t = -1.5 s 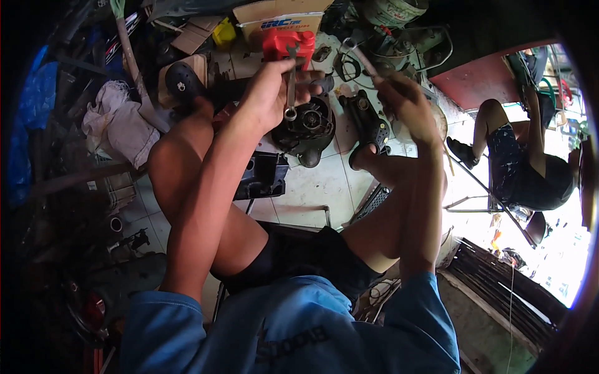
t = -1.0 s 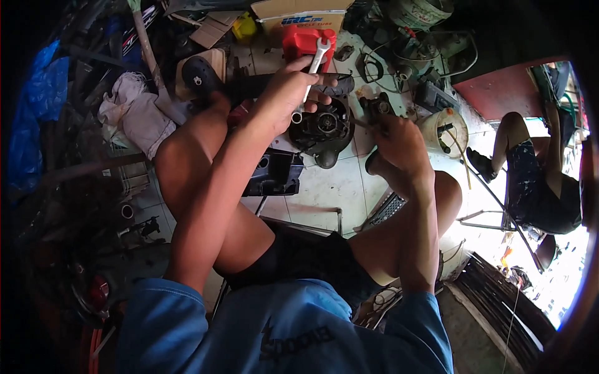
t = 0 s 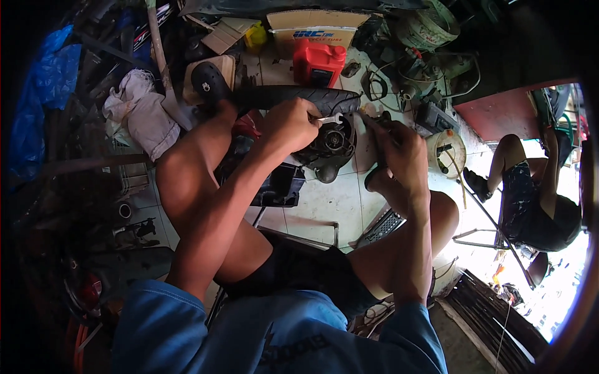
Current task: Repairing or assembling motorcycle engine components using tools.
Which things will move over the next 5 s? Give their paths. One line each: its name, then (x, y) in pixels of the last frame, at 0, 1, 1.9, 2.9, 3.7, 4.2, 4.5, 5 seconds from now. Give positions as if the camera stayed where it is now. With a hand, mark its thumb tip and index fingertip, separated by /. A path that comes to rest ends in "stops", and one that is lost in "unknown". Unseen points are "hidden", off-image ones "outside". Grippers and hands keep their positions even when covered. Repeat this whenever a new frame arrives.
silver combination wrench: (320, 122) (329, 103) (365, 106) (332, 117) (330, 111) (331, 114) (295, 95) (297, 110)
long combination wrench: (378, 128) (372, 111) hidden (389, 110) (364, 109) (375, 99) hidden hidden
left hand: (318, 126)/(318, 119) (323, 111)/(324, 106) (354, 109)/(362, 120) (346, 123)/(335, 132) (348, 130)/(343, 129) (342, 125)/(331, 130) (310, 105)/(298, 97) (316, 131)/(309, 119)
right hand: (386, 131)/(387, 127) (379, 121)/(378, 126) (377, 115)/(368, 122) (392, 109)/(383, 106) (368, 108)/(366, 104) (375, 103)/(374, 95) (357, 127)/(363, 124) (349, 157)/(354, 151)

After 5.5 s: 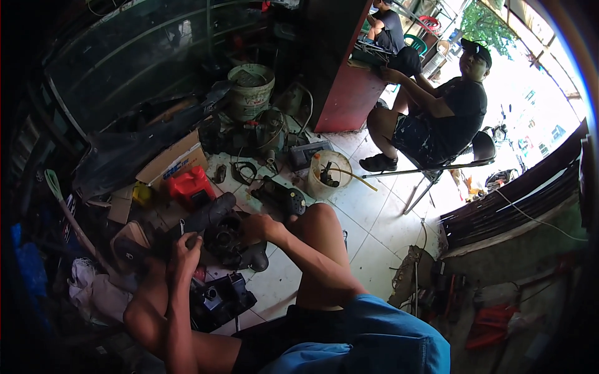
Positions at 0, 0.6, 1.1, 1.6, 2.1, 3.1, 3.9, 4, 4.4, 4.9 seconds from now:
silver combination wrench: (183, 234) (198, 217) (211, 212) hidden hidden hidden hidden hidden hidden hidden
long combination wrench: hidden (214, 211) (223, 218) (248, 190) (276, 160) (289, 157) (279, 160) (279, 159) (280, 158) (262, 166)
left hand: (200, 237)/(196, 233) (193, 215)/(198, 206) (215, 220)/(217, 210) (159, 212)/(156, 202) (88, 198)/(99, 191) (131, 295)/(140, 299) (119, 254)/(138, 249) (114, 249)/(133, 245) (101, 226)/(120, 221) (114, 212)/(130, 207)
right hand: (244, 243)/(246, 236) (217, 213)/(211, 216) (222, 217)/(216, 224) (256, 182)/(256, 188) (276, 157)/(274, 162) (289, 153)/(290, 164) (282, 158)/(280, 163) (282, 157)/(281, 163) (282, 159)/(281, 165) (266, 166)/(264, 170)

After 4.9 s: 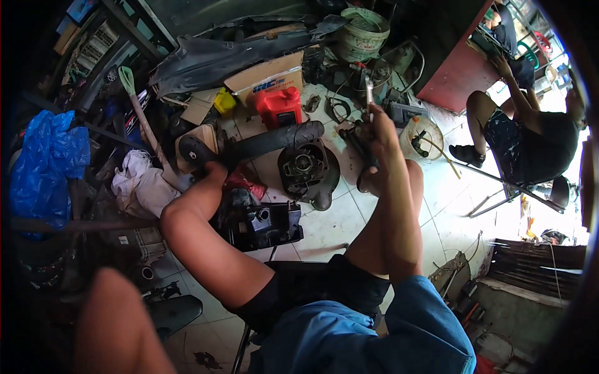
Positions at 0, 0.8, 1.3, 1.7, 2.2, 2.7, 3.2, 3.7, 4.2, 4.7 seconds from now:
silver combination wrench: hidden (293, 141) (285, 168) (290, 164) (301, 163) (296, 159) (299, 159) (297, 161) (289, 168) (290, 165)
long combination wrench: (370, 103) (309, 144) (335, 173) (337, 165) (333, 165) (333, 164) (348, 164) (351, 155) (331, 159) (332, 159)
left hand: (196, 98)/(215, 99) (295, 137)/(300, 146) (288, 173)/(286, 174) (300, 167)/(293, 166) (312, 177)/(302, 152) (307, 174)/(300, 157) (310, 174)/(302, 156) (303, 174)/(297, 159) (299, 180)/(290, 163) (296, 168)/(293, 172)
right hand: (374, 104)/(370, 108) (313, 145)/(315, 143) (334, 173)/(341, 174) (337, 163)/(346, 163) (334, 163)/(342, 165) (336, 163)/(343, 166) (355, 166)/(362, 172) (348, 155)/(355, 158) (331, 163)/(333, 172) (335, 163)/(337, 165)

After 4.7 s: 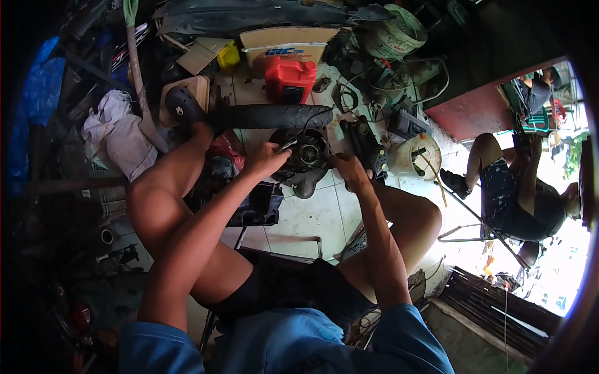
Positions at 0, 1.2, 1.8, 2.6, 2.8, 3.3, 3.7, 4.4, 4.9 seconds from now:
silver combination wrench: (284, 147) (282, 151) (276, 148) (315, 181) (293, 169) (297, 137) (293, 150) (286, 148) (295, 126)
long combination wrench: (329, 151) (342, 148) (326, 154) (369, 187) (350, 200) hidden hidden hidden (332, 189)
small black engine part with wire: (308, 153) (305, 156) (302, 155) (341, 195) (336, 208) (314, 224) (294, 223) (300, 208) (296, 215)
left hand: (290, 153)/(284, 155) (287, 157)/(282, 152) (283, 156)/(279, 159) (312, 185)/(309, 196) (291, 174)/(286, 177) (299, 142)/(294, 144) (291, 154)/(287, 154) (283, 154)/(277, 157) (291, 132)/(287, 135)
right hand: (333, 157)/(332, 158) (351, 138)/(339, 143) (327, 158)/(328, 161) (357, 194)/(358, 196) (343, 206)/(349, 207) (319, 229)/(322, 225) (296, 227)/(299, 225) (300, 198)/(302, 194) (337, 194)/(335, 195)

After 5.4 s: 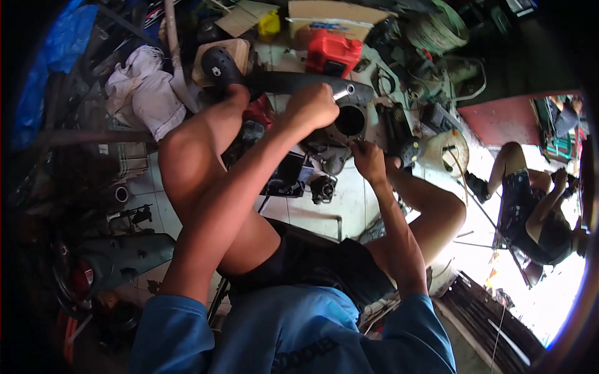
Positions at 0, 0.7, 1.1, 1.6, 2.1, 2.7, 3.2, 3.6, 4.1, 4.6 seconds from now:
silver combination wrench: (337, 96) (352, 111) (367, 106) (336, 89) (277, 84) (257, 65) (278, 76) (281, 79) (301, 97) (253, 95)
long combination wrench: (356, 141) (362, 155) (354, 189) (315, 214) (282, 208) (291, 201) (304, 200) (296, 201) (316, 211) (328, 179)
left hand: (330, 104)/(327, 103) (347, 128)/(346, 122) (359, 124)/(358, 119) (330, 107)/(330, 101) (280, 98)/(277, 97) (255, 77)/(254, 76) (275, 83)/(273, 86) (280, 87)/(275, 90) (306, 86)/(302, 90) (256, 90)/(267, 89)
right hand: (354, 142)/(358, 148) (359, 126)/(352, 135) (359, 148)/(354, 159) (318, 185)/(315, 195) (283, 184)/(278, 189) (291, 178)/(285, 183) (306, 182)/(305, 196) (296, 180)/(295, 193) (337, 180)/(322, 188) (307, 190)/(315, 173)

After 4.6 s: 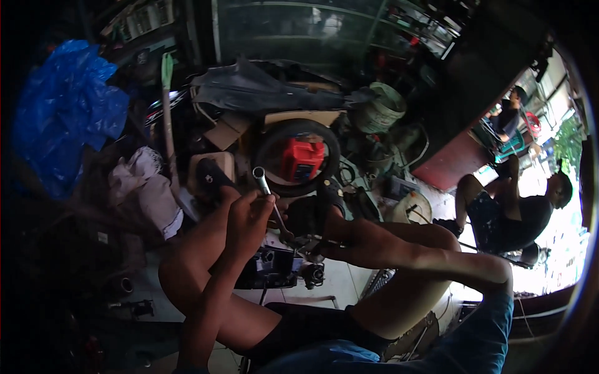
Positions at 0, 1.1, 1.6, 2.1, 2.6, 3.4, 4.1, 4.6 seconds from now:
silver combination wrench: (271, 202) (191, 199) hidden hidden hidden hidden hidden hidden
long combination wrench: (332, 245) (299, 115) (410, 144) (400, 152) (389, 147) (385, 145) (418, 122) (383, 148)
black motorcycle fairing panel with decals: (267, 93) (267, 93) (267, 93) (262, 95) (260, 95) (282, 58) (345, 99) (299, 139)
left hand: (274, 198)/(279, 197) (198, 197)/(194, 188) (209, 157)/(210, 160) (227, 105)/(232, 122) (229, 110)/(227, 117) (286, 69)/(267, 61) (306, 85)/(303, 80) (287, 102)/(291, 91)
right hand: (323, 252)/(322, 245) (302, 107)/(287, 111) (415, 126)/(411, 126) (405, 133)/(396, 132) (394, 133)/(384, 133) (388, 129)/(377, 127) (423, 116)/(419, 115) (385, 137)/(381, 138)

